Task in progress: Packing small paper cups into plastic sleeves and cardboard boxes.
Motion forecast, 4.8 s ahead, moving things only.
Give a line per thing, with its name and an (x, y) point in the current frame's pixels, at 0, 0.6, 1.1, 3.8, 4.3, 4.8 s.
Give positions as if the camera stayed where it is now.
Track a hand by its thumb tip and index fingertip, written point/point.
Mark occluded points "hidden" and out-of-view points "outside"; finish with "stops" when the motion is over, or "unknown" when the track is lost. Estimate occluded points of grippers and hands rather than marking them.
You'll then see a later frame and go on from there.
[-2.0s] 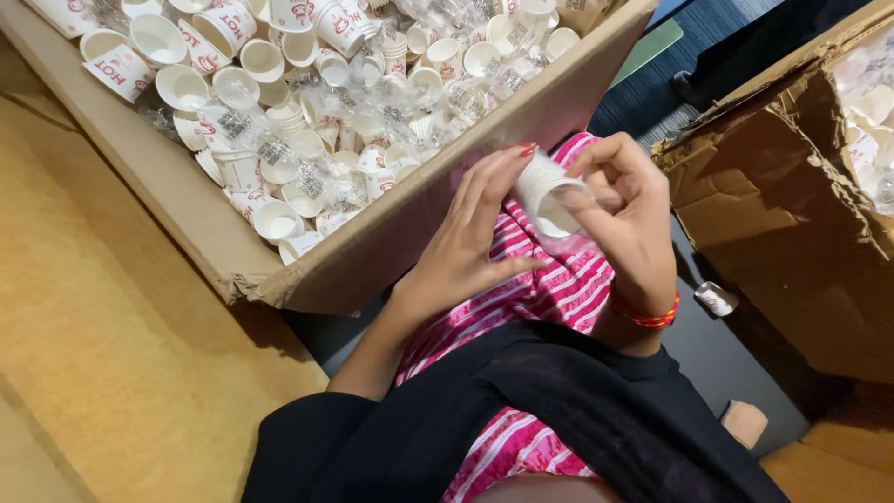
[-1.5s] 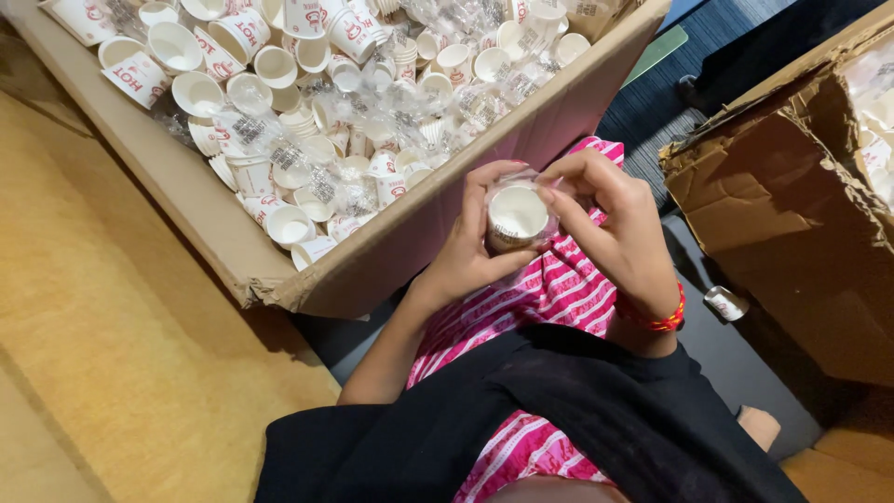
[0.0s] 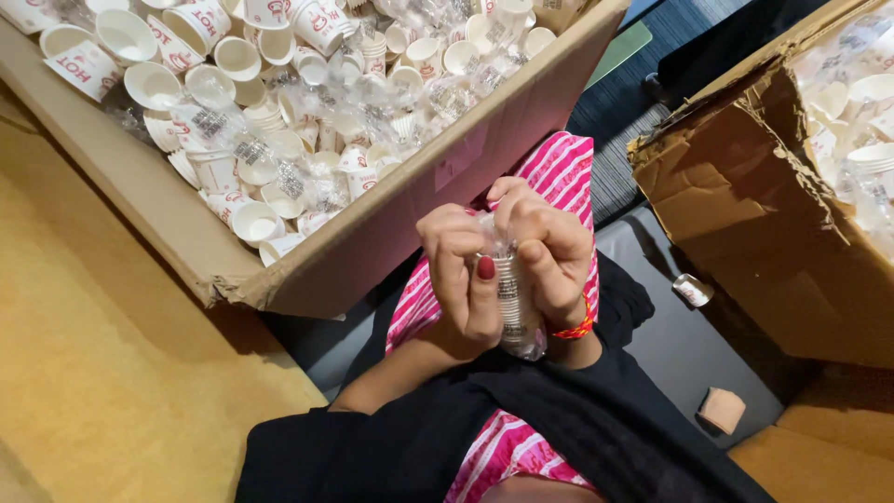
sleeved stack of paper cups: (511, 291) (539, 321) (559, 267) hidden hidden hidden
left hand: (492, 256)/(484, 241) (515, 242)/(518, 261) (503, 137)/(515, 189) (256, 327)/(240, 323) unknown
right hand: (531, 251)/(523, 257) (524, 260)/(521, 261) (544, 246)/(558, 198) unknown

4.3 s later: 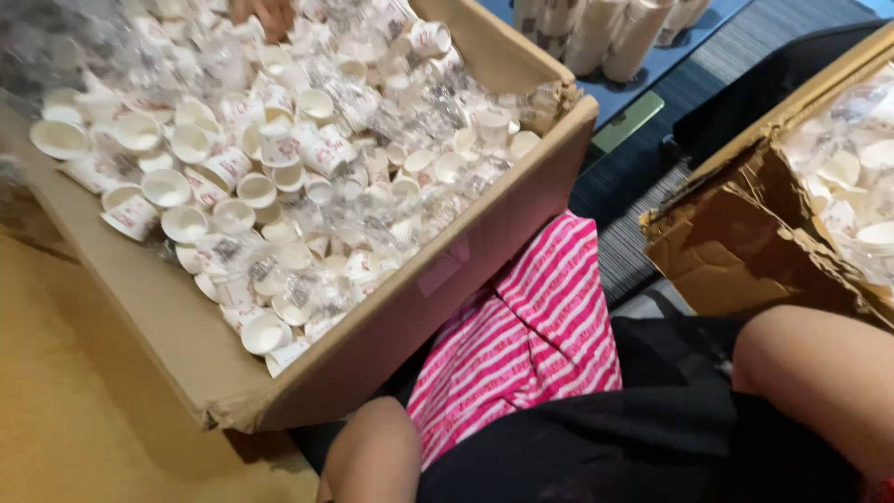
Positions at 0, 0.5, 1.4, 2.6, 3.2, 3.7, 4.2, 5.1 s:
tall stack of paper cups: hidden hidden hidden hidden (269, 291) (257, 310) (283, 310) (248, 313)
short stack of paper cups: hidden hidden hidden (311, 212) (374, 161) hidden hidden hidden

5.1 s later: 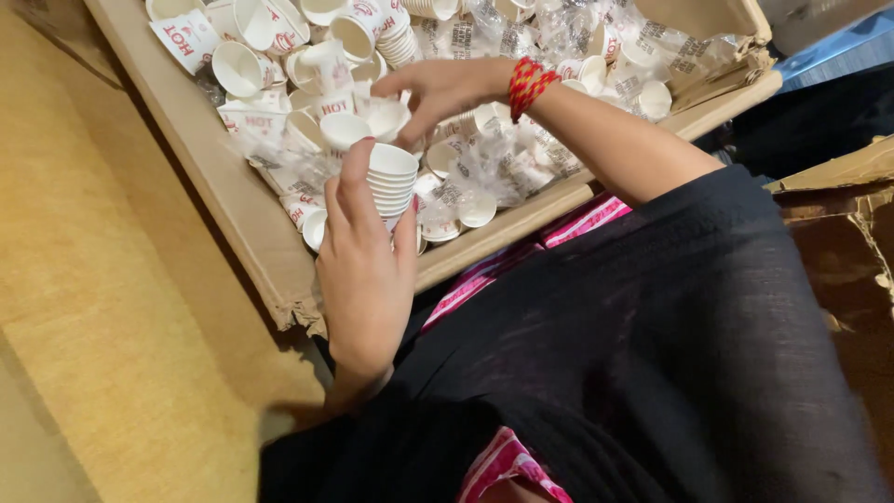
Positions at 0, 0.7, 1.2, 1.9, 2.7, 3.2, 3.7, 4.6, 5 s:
tall stack of paper cups: (390, 184) (438, 191) (481, 211) (484, 201) (463, 202) (382, 202) (400, 191) (421, 185) (430, 169)
white paper cup with red print: hidden (453, 71) (492, 122) (505, 114) (521, 120) hidden hidden hidden hidden
short stack of paper cups: hidden hidden hidden hidden hidden hidden (433, 80) (447, 138) hidden
left hand: (410, 201)/(362, 138) (448, 230)/(400, 148) (457, 256)/(463, 182) (457, 254)/(476, 163) (449, 242)/(445, 152) (442, 223)/(362, 162) (419, 218)/(360, 141) (418, 227)/(385, 148) (418, 222)/(386, 145)
right hand: (401, 147)/(375, 113) (470, 184)/(459, 109) (491, 249)/(495, 147) (545, 143)/(502, 151) (559, 146)/(543, 137) (480, 32)/(440, 22) (458, 72)/(434, 60) (435, 150)/(437, 118) (435, 93)/(440, 82)

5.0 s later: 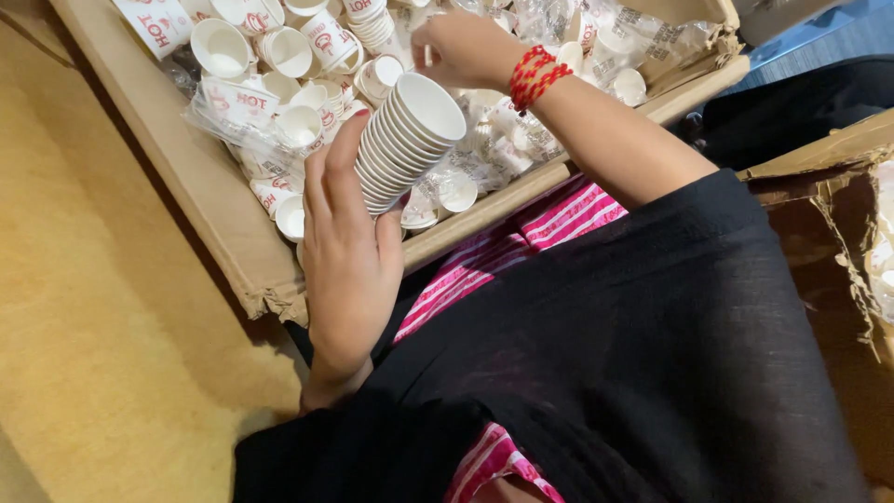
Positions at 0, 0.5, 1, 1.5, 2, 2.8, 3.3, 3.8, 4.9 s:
tall stack of paper cups: (404, 144) (408, 144) (406, 143) (406, 144) (405, 144) (408, 145) (410, 145) (412, 139) (442, 161)
short stack of paper cups: hidden hidden hidden hidden (443, 67) (456, 63) (455, 75) (464, 30) (547, 65)
left hand: (392, 201)/(358, 116) (394, 204)/(358, 117) (394, 206)/(358, 116) (392, 209)/(356, 118) (389, 207)/(352, 121) (395, 208)/(356, 120) (396, 208)/(358, 121) (399, 206)/(365, 117) (402, 227)/(399, 137)
right hand: (409, 73)/(414, 63) (454, 56)/(442, 56) (473, 61)/(470, 52) (474, 40)/(462, 26) (452, 60)/(459, 65) (474, 61)/(469, 54) (469, 64)/(459, 63) (487, 30)/(484, 24) (563, 81)/(539, 44)

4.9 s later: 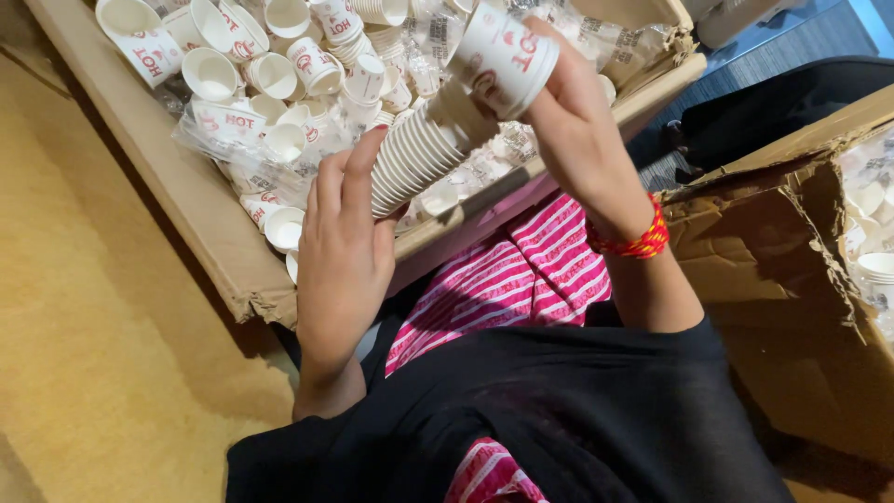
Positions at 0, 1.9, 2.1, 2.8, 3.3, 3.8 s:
tall stack of paper cups: (416, 151) (400, 149) (433, 157) (359, 123) (402, 147) (424, 161)
left hand: (386, 216)/(375, 130) (347, 225)/(344, 133) (356, 226)/(373, 132) (373, 219)/(298, 157) (382, 221)/(316, 161) (391, 231)/(347, 169)

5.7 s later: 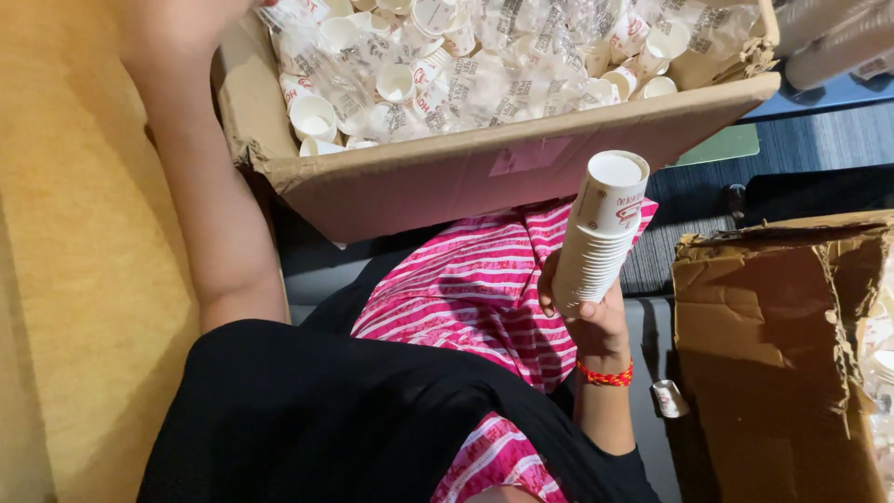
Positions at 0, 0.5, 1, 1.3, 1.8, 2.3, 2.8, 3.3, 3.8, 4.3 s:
tall stack of paper cups: (598, 235) (611, 236) (633, 243) (619, 235) (622, 257) (605, 243) (596, 239) (591, 215) (578, 224) (557, 271)
clear plastic sleeve: hidden hidden hidden (478, 102) (607, 116) (591, 97) (504, 63) (526, 90) (477, 83) (530, 25)
right hand: (586, 304)/(562, 250) (590, 307)/(577, 246) (610, 314)/(593, 257) (626, 313)/(597, 253) (641, 335)/(622, 268) (620, 313)/(608, 257) (575, 286)/(624, 241) (590, 278)/(623, 230) (627, 261)/(574, 226) (592, 272)/(529, 260)

